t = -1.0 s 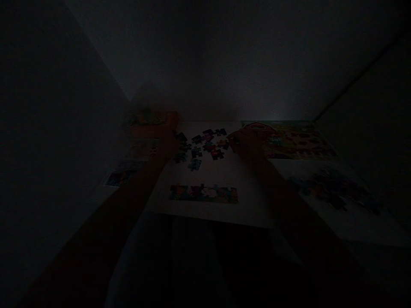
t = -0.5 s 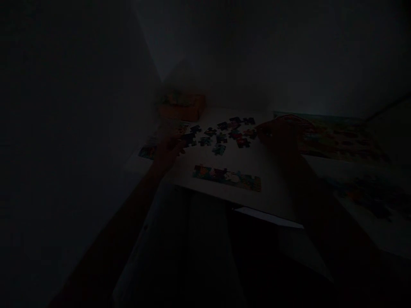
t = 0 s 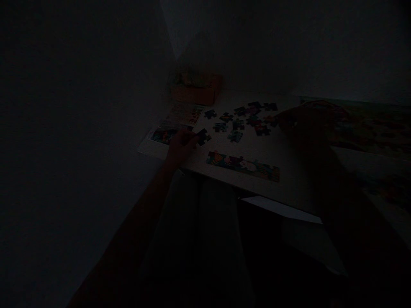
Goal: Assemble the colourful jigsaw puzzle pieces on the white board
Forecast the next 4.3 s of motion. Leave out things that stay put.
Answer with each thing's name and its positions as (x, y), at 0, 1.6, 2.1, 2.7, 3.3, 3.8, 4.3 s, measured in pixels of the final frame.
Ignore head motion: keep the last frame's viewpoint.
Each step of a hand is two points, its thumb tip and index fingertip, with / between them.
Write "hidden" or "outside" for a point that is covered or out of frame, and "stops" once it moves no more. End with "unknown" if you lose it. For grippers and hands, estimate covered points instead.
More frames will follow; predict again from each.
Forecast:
dark blue jigsaw piece: (202, 137) (210, 131) (215, 128) (216, 124) stops
left hand: (200, 137)/(192, 137) (204, 144)/(206, 139) (206, 146)/(210, 141) (210, 149)/(211, 140) (210, 151)/(210, 137) (211, 151)/(211, 137) (205, 145)/(207, 136)

